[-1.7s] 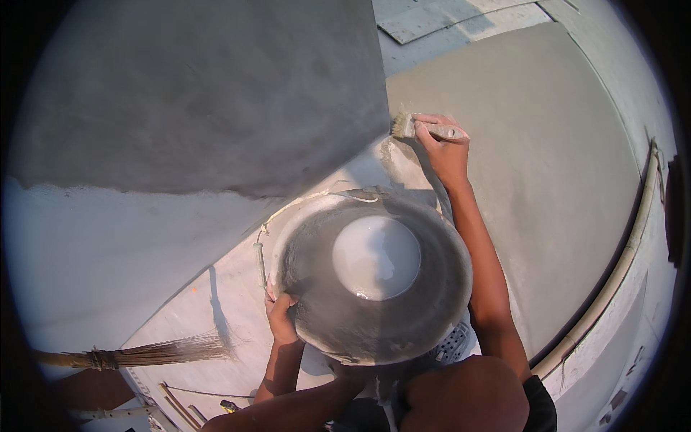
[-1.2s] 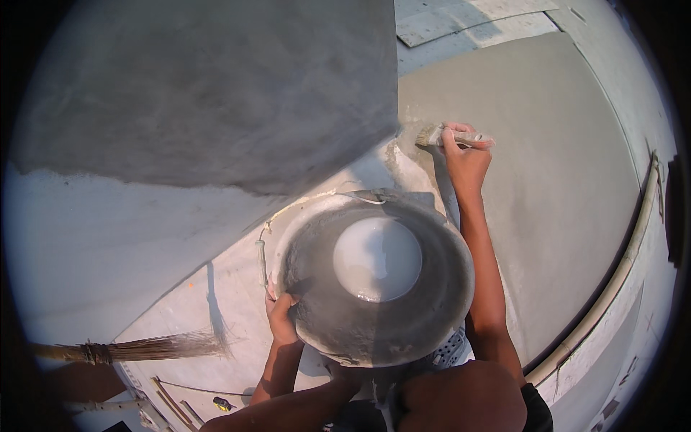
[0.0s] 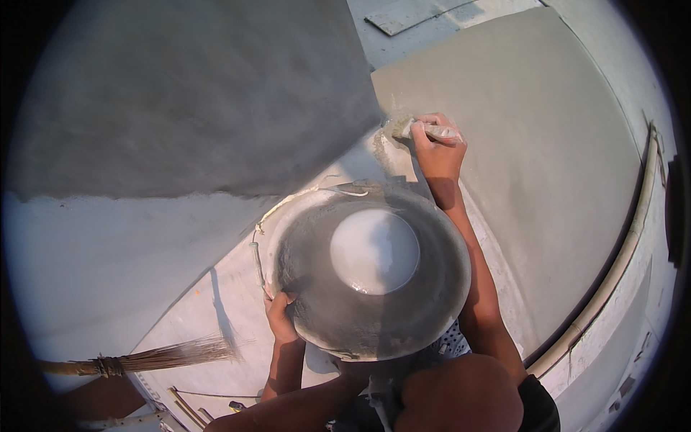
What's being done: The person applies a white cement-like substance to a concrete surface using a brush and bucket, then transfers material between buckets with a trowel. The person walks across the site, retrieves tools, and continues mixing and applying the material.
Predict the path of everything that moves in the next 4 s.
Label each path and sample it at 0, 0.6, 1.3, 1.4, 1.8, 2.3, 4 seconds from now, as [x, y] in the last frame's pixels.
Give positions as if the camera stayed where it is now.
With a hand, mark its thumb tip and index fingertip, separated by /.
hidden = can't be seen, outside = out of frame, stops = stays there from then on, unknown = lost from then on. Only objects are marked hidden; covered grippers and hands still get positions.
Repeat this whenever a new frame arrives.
wide paintbrush: [423, 131] [426, 139] [493, 175] [524, 202] [382, 302] hidden hidden
cement-stained bucket with string-tied handle: [366, 270] [364, 271] [359, 271] [357, 269] [353, 259] [358, 265] [368, 286]
left hand: [287, 298]/[286, 275] [280, 297]/[281, 284] [278, 290]/[285, 282] [279, 286]/[283, 272] [265, 269]/[282, 253] [227, 279]/[232, 260] [331, 288]/[328, 310]
right hand: [418, 127]/[419, 122] [420, 134]/[419, 131] [490, 171]/[488, 168] [532, 212]/[531, 205] [375, 317]/[374, 297] [393, 294]/[392, 282] [476, 430]/[473, 422]

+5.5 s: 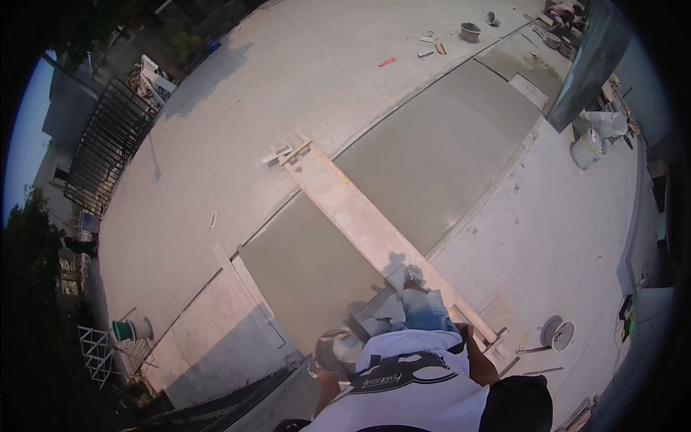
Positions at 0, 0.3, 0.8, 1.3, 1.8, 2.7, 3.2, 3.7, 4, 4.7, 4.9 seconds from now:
cement-stained bucket with string-tied handle: [336, 352] [350, 323] [339, 299] [292, 252] [278, 228] [223, 208] [216, 200] [215, 210] [220, 211] stops
long flat finishing trowel: [276, 156] [276, 156] [276, 156] [276, 156] [276, 156] [284, 165] [242, 156] [219, 206] [205, 215] stops
white rectangular plastering float: [213, 221] [213, 221] [213, 221] [213, 221] [213, 221] [213, 221] [213, 221] [213, 221] [213, 221] [215, 225] [198, 208]
left hand: [319, 361]/[327, 362] [334, 349]/[343, 349] [320, 308]/[328, 305] [281, 270]/[286, 264] [269, 246]/[271, 238] [203, 216]/[206, 212] [204, 208]/[206, 206] [207, 208]/[211, 206] [213, 215]/[217, 213] [218, 217]/[219, 217] [218, 218]/[220, 219]
right hand: [453, 317]/[450, 320] [456, 198]/[455, 200] [400, 189]/[399, 192] [366, 155]/[367, 159] [253, 89]/[253, 91] [297, 160]/[297, 155] [251, 159]/[253, 156] [226, 208]/[227, 207] [212, 205]/[213, 202] [210, 223]/[213, 224] [194, 210]/[198, 210]

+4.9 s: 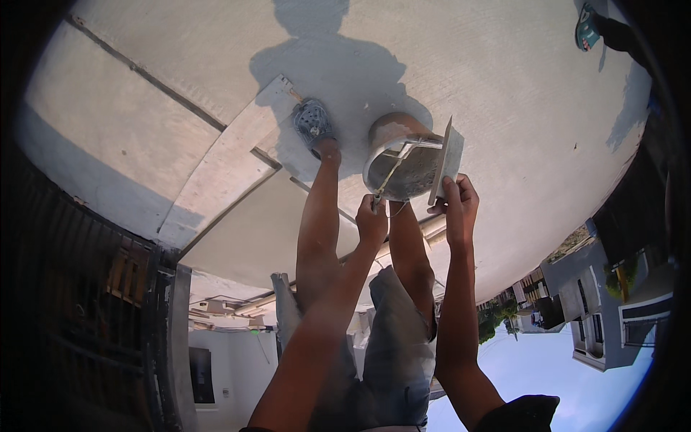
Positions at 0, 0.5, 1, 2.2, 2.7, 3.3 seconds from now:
cement-stained bucket with string-tied handle: [404, 160] [408, 160] [404, 161] [411, 210] [433, 220] hidden
white rectangular plastering float: [447, 162] [425, 159] [414, 162] [420, 213] [422, 225] hidden
left hand: [383, 202]/[379, 203] [382, 207]/[380, 200] [355, 225]/[357, 214] [185, 275]/[195, 264] [501, 211]/[480, 188] [541, 184]/[531, 170]
right hand: [447, 177]/[439, 179] [423, 183]/[418, 185] [376, 212]/[370, 211] [404, 264]/[398, 256] [434, 289]/[430, 281] [454, 252]/[451, 248]

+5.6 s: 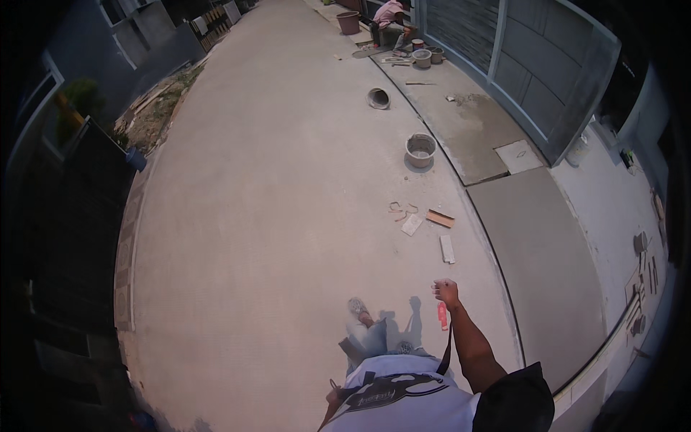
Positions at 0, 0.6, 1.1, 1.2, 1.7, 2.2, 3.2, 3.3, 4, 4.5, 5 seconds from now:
empty cement-stained bucket: [378, 98] [378, 98] [378, 98] [378, 98] [378, 98] [378, 98] [351, 83] [354, 84] [382, 113] [409, 144] [415, 223]
white-rimmed bucket with mortar residue: [420, 150] [420, 150] [420, 150] [420, 150] [420, 150] [420, 150] [361, 142] [355, 143] [279, 139] [291, 198] [290, 238]
small plastic cup: hidden hidden [423, 157] [423, 157] [423, 157] [406, 154] [368, 147] [362, 147] [322, 174] [293, 194] [289, 231]
left hand: [337, 380]/[339, 378] [277, 211]/[279, 213] [309, 171]/[311, 177] [308, 165]/[311, 170] [324, 89]/[324, 92] [354, 99]/[352, 99] [357, 86]/[355, 87] [363, 88]/[362, 89] [399, 93]/[397, 95] [411, 122]/[407, 123] [435, 219]/[432, 223]
right hand: [439, 293]/[437, 294] [398, 276]/[399, 281] [365, 117]/[369, 116] [368, 109]/[373, 109] [355, 140]/[358, 145] [420, 139]/[428, 147] [335, 134]/[330, 132] [328, 133]/[323, 131] [285, 142]/[287, 143] [273, 185]/[277, 188] [275, 226]/[281, 227]

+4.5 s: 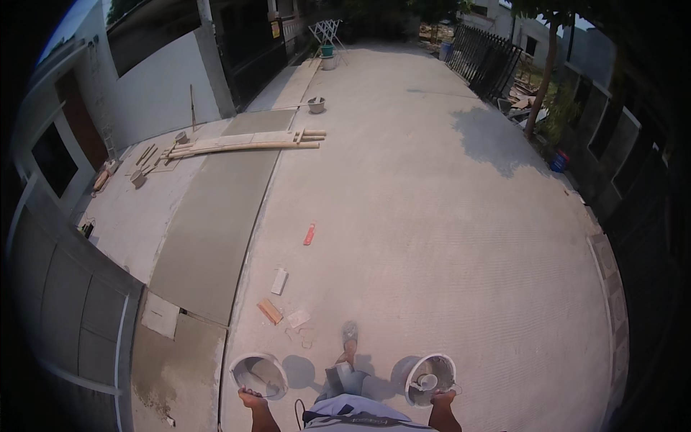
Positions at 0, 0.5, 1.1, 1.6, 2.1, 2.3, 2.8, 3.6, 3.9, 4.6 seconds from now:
empty cement-stained bucket: [259, 376] [303, 298] [327, 251] [337, 171] [343, 135] [350, 133] [352, 108] [384, 71] [386, 68] [397, 71]
white-rimmed bucket with mortar residue: [431, 379] [437, 318] [436, 221] [428, 162] [422, 146] [422, 133] [417, 102] [435, 88] [433, 84] [433, 72]
small plastic cup: [426, 382] [436, 326] [436, 221] [429, 164] [425, 133] [423, 123] [419, 104] [435, 90] [435, 84] [435, 73]
left hand: [239, 388]/[245, 390] [285, 281]/[289, 280] [324, 243]/[323, 249] [340, 165]/[337, 165] [344, 128]/[339, 131] [349, 124]/[344, 125] [352, 96]/[352, 97] [382, 64]/[383, 63] [384, 60]/[385, 61] [394, 63]/[395, 67]
right hand: [452, 390]/[446, 389] [451, 325]/[445, 330] [460, 216]/[456, 226] [445, 164]/[436, 171] [435, 140]/[429, 146] [437, 129]/[433, 135] [430, 103]/[424, 105] [442, 84]/[442, 89] [438, 82]/[437, 87] [439, 69]/[438, 73]

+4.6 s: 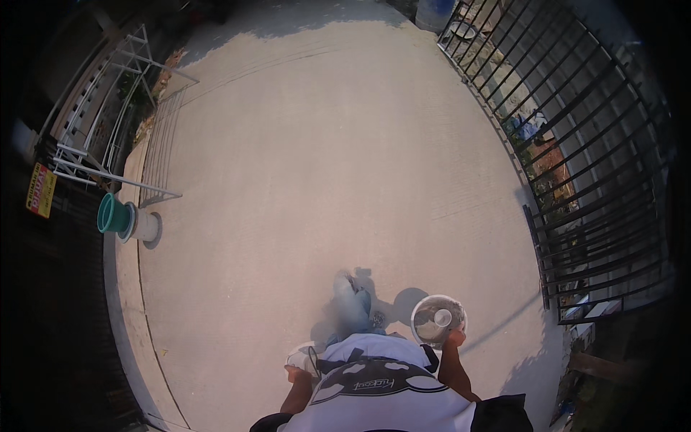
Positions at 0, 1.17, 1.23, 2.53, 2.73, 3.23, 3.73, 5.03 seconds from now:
empty cement-stained bucket: [304, 361] [293, 121] [292, 117] [314, 21] [320, 17] outside outside outside
white-rimmed bucket with mortar residue: [438, 321] [402, 109] [400, 103] [386, 20] [391, 11] outside outside [388, 4]
small plastic cup: [443, 318] [403, 108] [401, 102] [388, 20] [392, 10] outside outside [391, 8]
left hand: [285, 364]/[293, 365] [276, 120]/[278, 124] [276, 114]/[278, 117] [313, 17]/[311, 20] [320, 13]/[319, 17] outside outside outside
right hand: [464, 319]/[454, 329] [424, 109]/[416, 117] [422, 102]/[414, 109] [395, 21]/[391, 22] [401, 10]/[397, 10] outside outside [391, 7]/[391, 8]

